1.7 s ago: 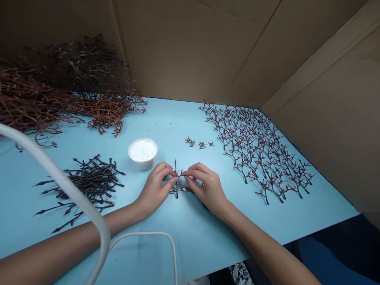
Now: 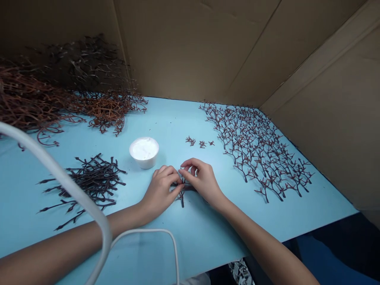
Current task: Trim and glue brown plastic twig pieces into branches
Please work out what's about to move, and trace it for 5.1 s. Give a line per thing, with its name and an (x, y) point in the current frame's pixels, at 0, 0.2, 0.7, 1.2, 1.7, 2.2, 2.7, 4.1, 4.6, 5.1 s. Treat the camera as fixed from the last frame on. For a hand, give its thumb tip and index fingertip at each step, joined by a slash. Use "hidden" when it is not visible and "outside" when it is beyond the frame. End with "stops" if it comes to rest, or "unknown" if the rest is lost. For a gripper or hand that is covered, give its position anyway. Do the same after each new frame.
small reddish-brown twig piece: hidden hidden hidden hidden hidden hidden (197, 144) (185, 175) (184, 178) (183, 180)
right hand: (180, 170)/(180, 168) (183, 170)/(182, 169) (182, 173)/(184, 172) (180, 175)/(182, 175) (181, 174)/(180, 174) (201, 147)/(199, 147) (197, 145)/(196, 144) (186, 176)/(185, 179) (184, 180)/(184, 185) (183, 180)/(182, 183)

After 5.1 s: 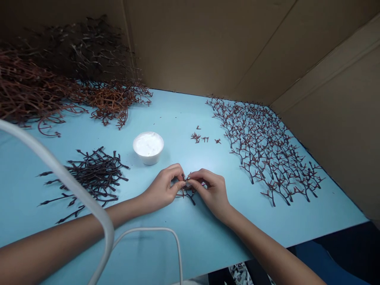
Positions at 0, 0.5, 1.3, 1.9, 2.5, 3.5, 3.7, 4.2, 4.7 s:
dark branch with reddish twig tips: (187, 192) (187, 193) (205, 189) (260, 199) (265, 198) stops
dark forked plastic stem: hidden hidden hidden hidden hidden hidden (119, 169) (124, 140) (147, 142)
small reddish-brown twig piece: (188, 179) (185, 180) (204, 177) (263, 188) (263, 189) hidden hidden hidden hidden
left hand: (184, 181)/(181, 186) (184, 182)/(179, 186) (207, 182)/(200, 186) (257, 191)/(257, 192) (237, 187)/(249, 185) (110, 179)/(118, 157) (109, 180)/(114, 155) (97, 167)/(100, 140) (129, 144)/(137, 145)
right hand: (189, 179)/(187, 183) (185, 183)/(186, 187) (212, 203)/(209, 206) (274, 223)/(266, 222) (274, 214)/(270, 212) (121, 182)/(124, 174) (125, 172)/(126, 173) (150, 142)/(151, 156) (163, 142)/(162, 151)

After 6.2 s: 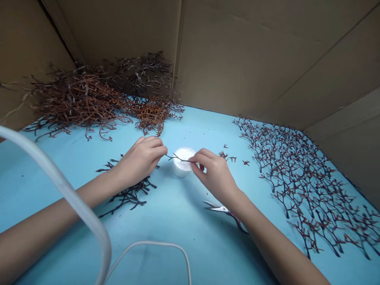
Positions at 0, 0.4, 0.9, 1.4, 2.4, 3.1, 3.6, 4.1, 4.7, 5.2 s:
dark forked plastic stem: (179, 158) (178, 160) (182, 150) (179, 157) (174, 160) (181, 157) (179, 162) (182, 155) (187, 159) (187, 162)
left hand: (162, 152)/(163, 158) (159, 152)/(163, 158) (166, 150)/(168, 152) (163, 151)/(165, 157) (157, 152)/(161, 159) (164, 154)/(167, 158) (162, 155)/(166, 161) (166, 154)/(168, 158) (166, 158)/(177, 160) (162, 158)/(179, 162)
right hand: (193, 163)/(187, 164) (191, 163)/(185, 164) (202, 152)/(195, 156) (194, 160)/(186, 161) (189, 161)/(183, 165) (196, 157)/(190, 159) (194, 161)/(188, 167) (198, 157)/(192, 158) (204, 155)/(195, 158) (200, 157)/(192, 160)

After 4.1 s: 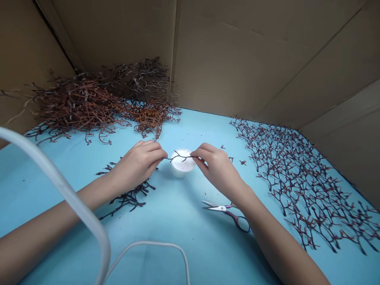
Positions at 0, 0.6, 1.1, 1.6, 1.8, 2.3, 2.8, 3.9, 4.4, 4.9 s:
dark forked plastic stem: (179, 156) (184, 159) (185, 163) (186, 161) (184, 164) (187, 155) (187, 158) stops
left hand: (163, 156)/(166, 160) (164, 159)/(174, 161) (160, 160)/(176, 163) (163, 160)/(177, 164) (161, 161)/(176, 166) (169, 158)/(176, 157) (166, 160)/(176, 163) stops
right hand: (194, 157)/(189, 159) (200, 156)/(192, 158) (197, 158)/(189, 161) (201, 154)/(192, 157) (197, 157)/(189, 159) (205, 150)/(197, 153) (203, 152)/(196, 154) (207, 149)/(199, 152) (203, 153)/(194, 156) (204, 152)/(196, 156)

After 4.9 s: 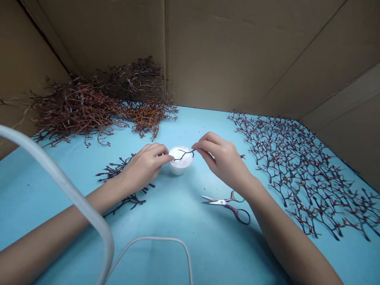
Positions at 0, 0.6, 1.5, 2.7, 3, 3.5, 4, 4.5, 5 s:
dark forked plastic stem: (184, 154) (183, 154) (186, 150) (193, 152) (192, 153) (195, 151) (220, 177) (209, 184) (188, 150)
left hand: (161, 157)/(174, 159) (161, 155)/(172, 160) (167, 154)/(175, 155) (178, 155)/(179, 164) (176, 156)/(177, 166) (177, 152)/(181, 159) (168, 154)/(175, 151) (185, 173)/(192, 168) (172, 147)/(175, 152)
right hand: (199, 147)/(192, 151) (197, 148)/(188, 152) (202, 142)/(195, 147) (205, 143)/(197, 147) (201, 144)/(195, 151) (216, 142)/(206, 146) (250, 191)/(240, 189) (233, 195)/(226, 192) (208, 148)/(201, 152)

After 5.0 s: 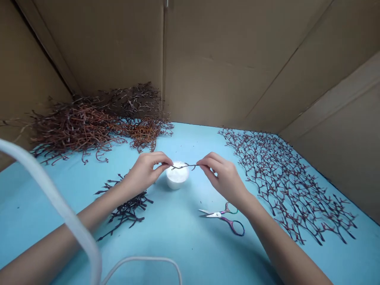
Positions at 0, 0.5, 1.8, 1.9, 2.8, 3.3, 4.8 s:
dark forked plastic stem: (185, 166) (188, 167) (186, 169) (187, 168) (221, 170) (200, 192) (206, 186)
small cross-shaped brown twig piece: (233, 169) (233, 169) (233, 169) (233, 169) (233, 169) (233, 169) (219, 191)
left hand: (170, 164)/(173, 168) (174, 168)/(178, 173) (174, 169)/(173, 179) (175, 167)/(176, 175) (190, 181)/(192, 179) (204, 209)/(196, 228) (211, 200)/(210, 210)
right hand: (202, 164)/(197, 168) (205, 163)/(197, 166) (198, 164)/(193, 168) (202, 162)/(196, 165) (221, 192)/(217, 189) (200, 215)/(196, 214) (222, 190)/(224, 199)

